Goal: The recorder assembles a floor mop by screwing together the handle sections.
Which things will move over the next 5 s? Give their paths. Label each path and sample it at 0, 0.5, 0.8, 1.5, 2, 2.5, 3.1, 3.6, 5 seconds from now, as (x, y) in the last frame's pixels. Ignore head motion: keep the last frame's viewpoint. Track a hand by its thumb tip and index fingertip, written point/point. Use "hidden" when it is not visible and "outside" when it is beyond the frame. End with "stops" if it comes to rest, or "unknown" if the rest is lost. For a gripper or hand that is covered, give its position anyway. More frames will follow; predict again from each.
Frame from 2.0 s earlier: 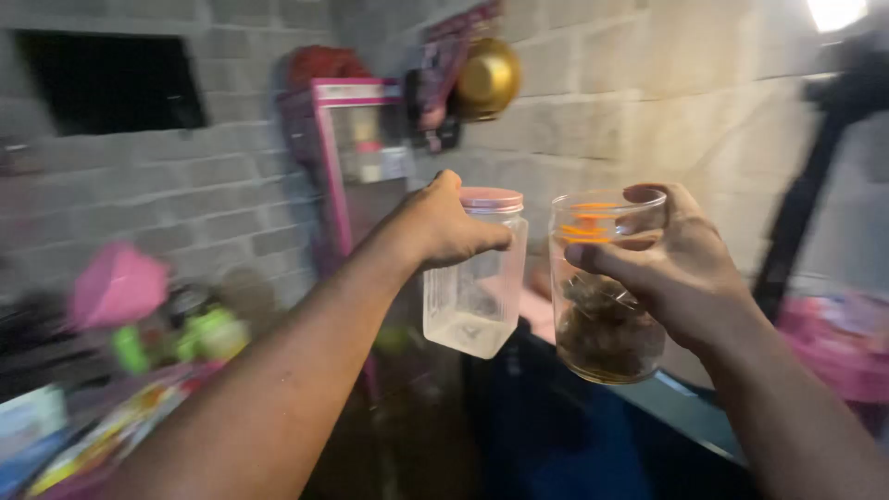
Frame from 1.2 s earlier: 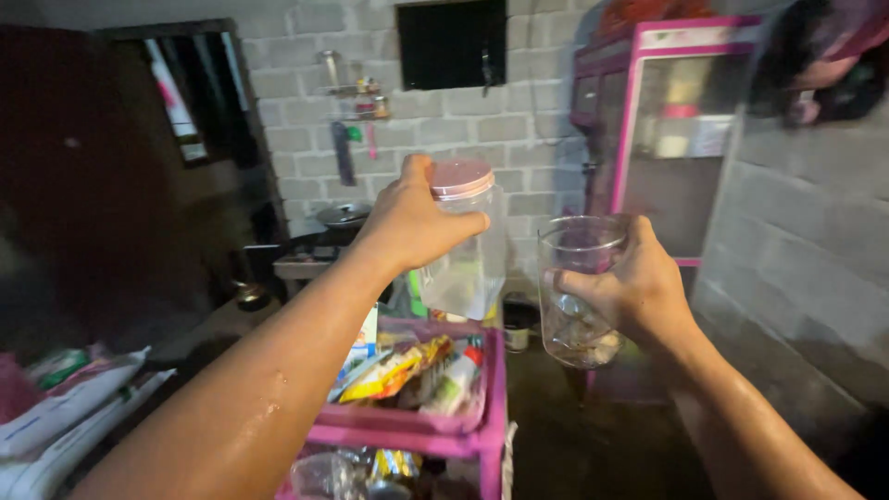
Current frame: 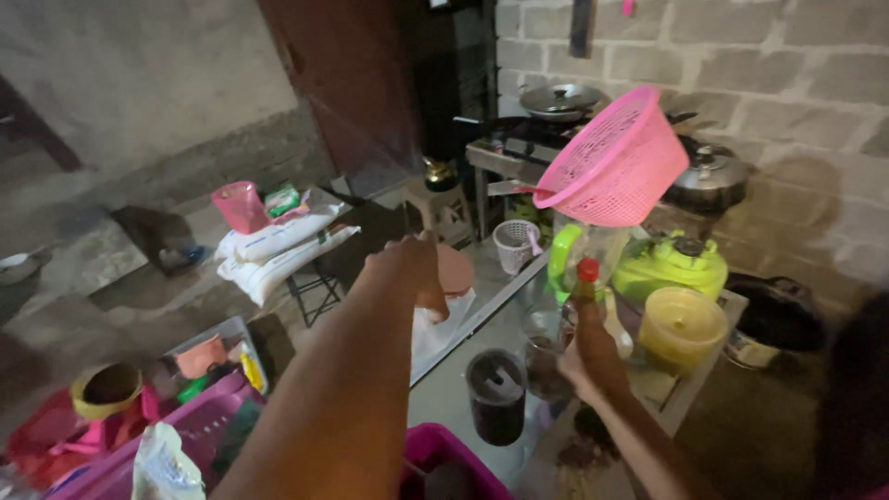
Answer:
clear plastic jar with pink lid: (442, 306) (448, 367) (450, 375) (487, 409) hidden hidden hidden hidden hidden
clear glass jar with brown contents: (547, 353) (544, 356) (544, 361) (591, 395) (591, 395) hidden hidden hidden hidden
left hand: (450, 285)/(421, 223) (396, 321)/(380, 284) (407, 284)/(393, 253) (597, 241)/(567, 224) unknown
right hand: (557, 346)/(570, 303) (535, 362)/(569, 317) (533, 366)/(556, 318) (693, 362)/(719, 392) unknown

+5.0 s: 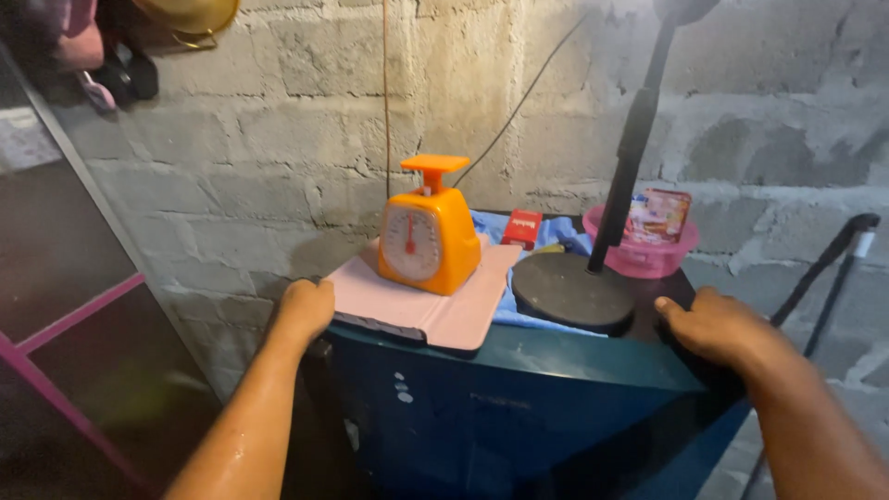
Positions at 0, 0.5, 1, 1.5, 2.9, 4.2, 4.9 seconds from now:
small blue and black refrigerator: (514, 403) (507, 417) (511, 405) (511, 391) (471, 363) (471, 363) (489, 382)
tablet in pink folio case: (417, 296) (417, 296) (417, 296) (417, 296) (419, 281) (413, 268) (426, 262)
left hand: (327, 282)/(315, 296) (339, 274)/(342, 279) (334, 264)/(337, 275) (351, 266)/(355, 271) (379, 305)/(366, 249) (363, 265)/(334, 256) (366, 260)/(337, 284)
right hand: (662, 302)/(705, 307) (667, 302)/(713, 321) (667, 314)/(730, 310) (662, 314)/(719, 311) (535, 225)/(538, 209) (596, 246)/(616, 241) (620, 302)/(662, 324)

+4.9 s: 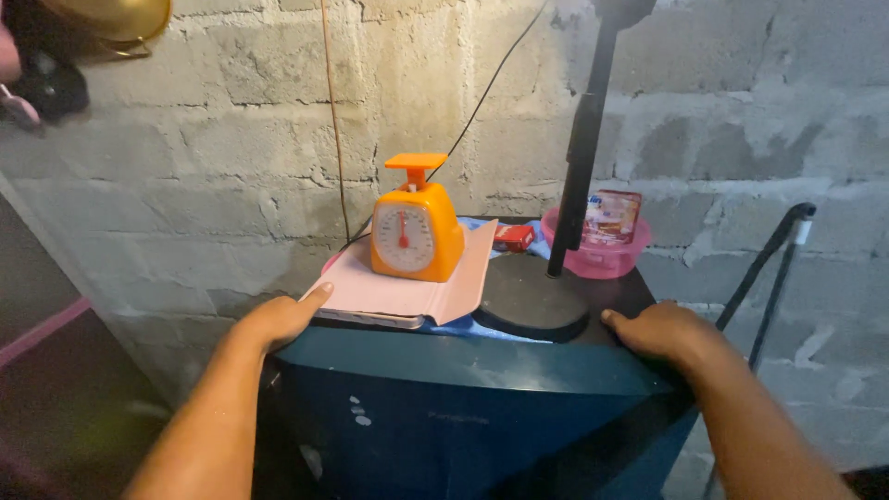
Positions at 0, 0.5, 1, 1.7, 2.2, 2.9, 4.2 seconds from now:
small blue and black refrigerator: (472, 410) (478, 412) (476, 429) (474, 415) (469, 427) (479, 409) (457, 415)
left hand: (328, 288)/(297, 316) (326, 290)/(295, 316) (330, 280)/(305, 301) (325, 281)/(297, 307) (311, 296)/(282, 314) (314, 298)/(285, 322) (305, 300)/(283, 329)
right hand: (605, 316)/(648, 335) (614, 314)/(648, 338) (614, 304)/(652, 317) (609, 297)/(650, 306) (607, 314)/(647, 330) (604, 316)/(643, 333) (563, 275)/(593, 279)

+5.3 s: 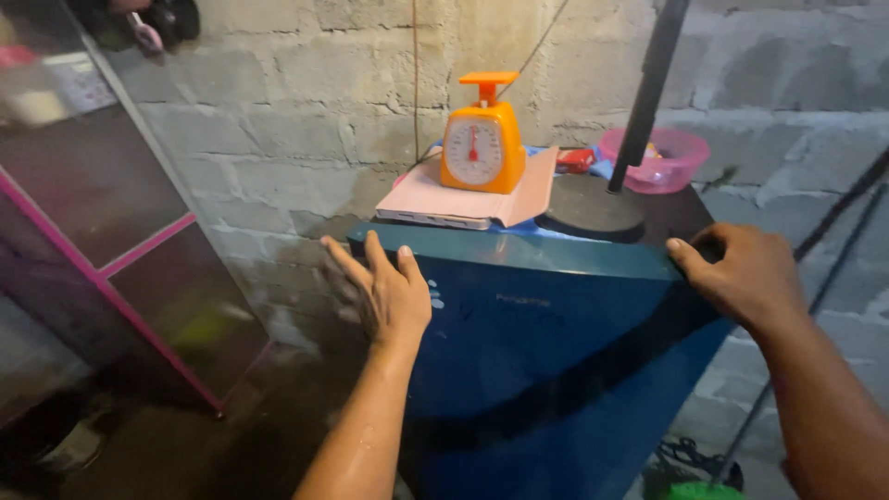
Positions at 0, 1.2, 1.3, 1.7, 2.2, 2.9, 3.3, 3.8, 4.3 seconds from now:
small blue and black refrigerator: (542, 347) (571, 328) (570, 325) (585, 332) (598, 319) (740, 328) (783, 309) (828, 285) (825, 262)
left hand: (409, 251)/(376, 233) (395, 227)/(356, 214) (395, 229)/(356, 216) (403, 227)/(363, 215) (433, 225)/(392, 218) (752, 251)/(731, 238) (756, 246)/(726, 229) (777, 244)/(751, 234) (756, 245)/(741, 243)
right hand: (673, 248)/(702, 250) (691, 285)/(695, 273) (683, 288)/(688, 275) (694, 280)/(698, 269) (694, 273)/(698, 255) (761, 232)/(743, 226) (766, 230)/(750, 217) (778, 174)/(778, 156) (795, 177)/(802, 144)

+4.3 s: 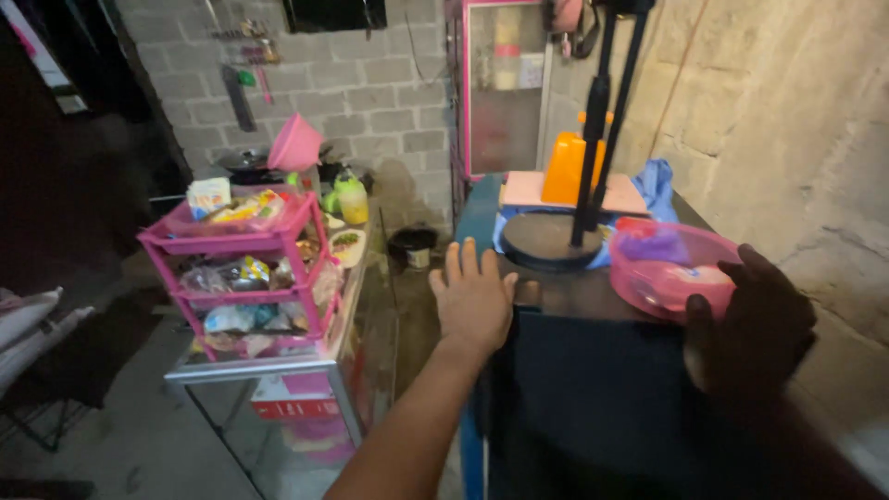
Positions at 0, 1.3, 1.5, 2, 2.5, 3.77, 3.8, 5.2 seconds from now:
small blue and black refrigerator: (597, 382) (605, 415) (608, 420) (607, 419) (605, 394) (593, 393) stops
left hand: (513, 279)/(488, 257) (533, 307)/(513, 265) (535, 309)/(515, 267) (536, 317)/(514, 271) (538, 297)/(535, 277) (472, 274)/(523, 228) (466, 273)/(500, 215) (569, 356)/(557, 384)
right hand: (691, 300)/(727, 265) (709, 332)/(744, 306) (716, 336)/(752, 308) (710, 345)/(768, 309) (621, 316)/(617, 311) (574, 285)/(547, 260) (577, 283)/(549, 265) (588, 369)/(607, 361)

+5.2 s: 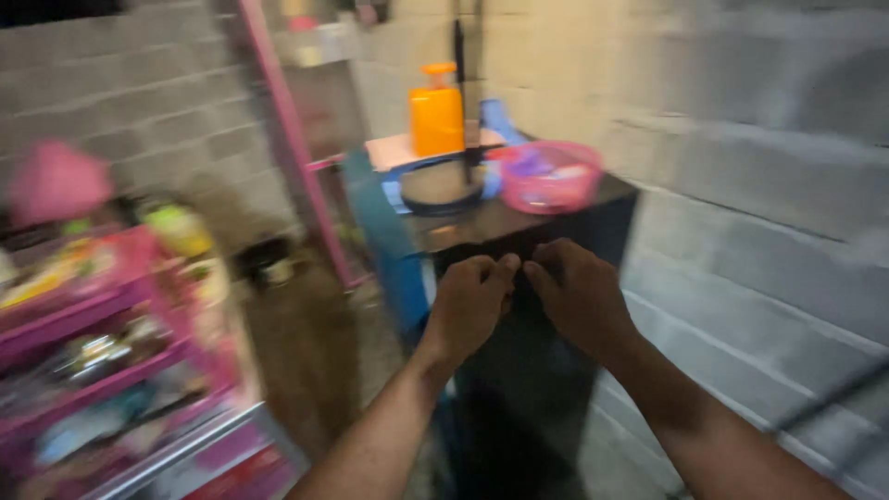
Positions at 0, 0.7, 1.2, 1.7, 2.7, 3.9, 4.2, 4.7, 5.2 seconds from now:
green broom with grey handle: (847, 437) outside outside outside (786, 407) (835, 404) (807, 426) (745, 449) outside
left hand: (513, 259)/(507, 292) (782, 311)/(760, 311) (774, 355)/(758, 345) (820, 337)/(815, 324) (751, 400)/(751, 393) (786, 390)/(785, 378) (772, 415)/(757, 410) (702, 456)/(695, 455) (670, 486)/(668, 464)
right hand: (531, 265)/(542, 254) outside outside outside (846, 408)/(864, 424) (809, 367)/(841, 392) (785, 386)/(825, 408) (735, 398)/(778, 419) (699, 461)/outside

